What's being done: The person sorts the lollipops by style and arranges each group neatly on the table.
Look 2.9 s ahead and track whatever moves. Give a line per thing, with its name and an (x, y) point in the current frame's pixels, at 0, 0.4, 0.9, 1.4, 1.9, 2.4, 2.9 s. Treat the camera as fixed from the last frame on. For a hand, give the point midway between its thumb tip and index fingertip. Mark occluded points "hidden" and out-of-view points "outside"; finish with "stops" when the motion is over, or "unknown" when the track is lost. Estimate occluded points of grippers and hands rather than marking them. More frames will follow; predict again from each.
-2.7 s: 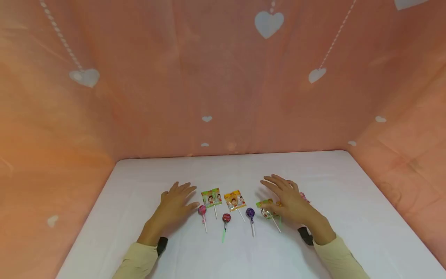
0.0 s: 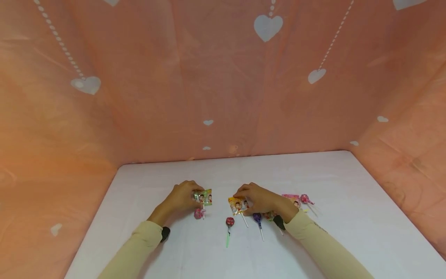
green flat-packet lollipop: (203, 198) (198, 188) (198, 195) (199, 188) stops
left hand: (201, 199) (195, 191) (195, 196) (196, 190) stops

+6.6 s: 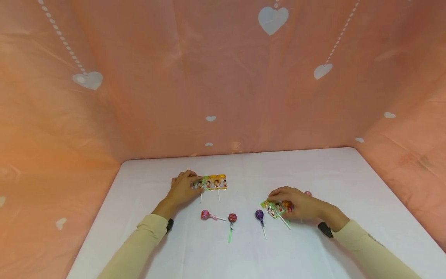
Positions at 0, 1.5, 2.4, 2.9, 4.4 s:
green flat-packet lollipop: (272, 208) (275, 200) (251, 181) (240, 177) (234, 182)
right hand: (273, 208) (273, 202) (248, 183) (238, 179) (256, 178)

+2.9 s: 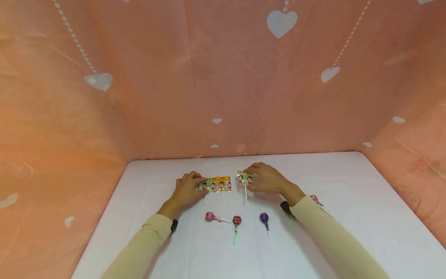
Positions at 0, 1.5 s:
right hand: (243, 180) (262, 180)

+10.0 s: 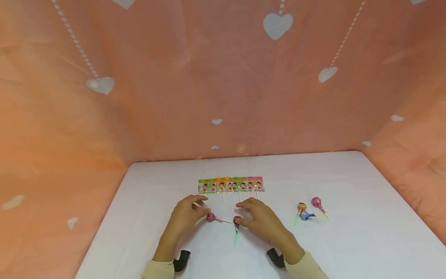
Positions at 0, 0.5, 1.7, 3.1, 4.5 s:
pink round lollipop: (210, 217) (210, 216) (207, 217) (196, 212) (196, 211)
red lollipop with green stick: (237, 221) (237, 220) (239, 220) (236, 210) (209, 210)
left hand: (206, 206) (210, 216) (205, 217) (193, 212) (193, 210)
right hand: (234, 214) (234, 221) (234, 222) (232, 212) (204, 211)

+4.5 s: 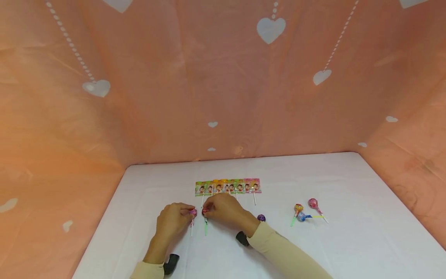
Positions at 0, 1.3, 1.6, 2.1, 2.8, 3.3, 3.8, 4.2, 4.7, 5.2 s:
purple round lollipop: (261, 219) (261, 219) (261, 219) (262, 219) (262, 218) (264, 215) (266, 211) (264, 209) (242, 206) (224, 207)
right hand: (201, 213) (244, 206) (258, 213) (255, 220) (258, 220) (259, 216) (262, 212) (259, 210) (238, 208) (219, 209)

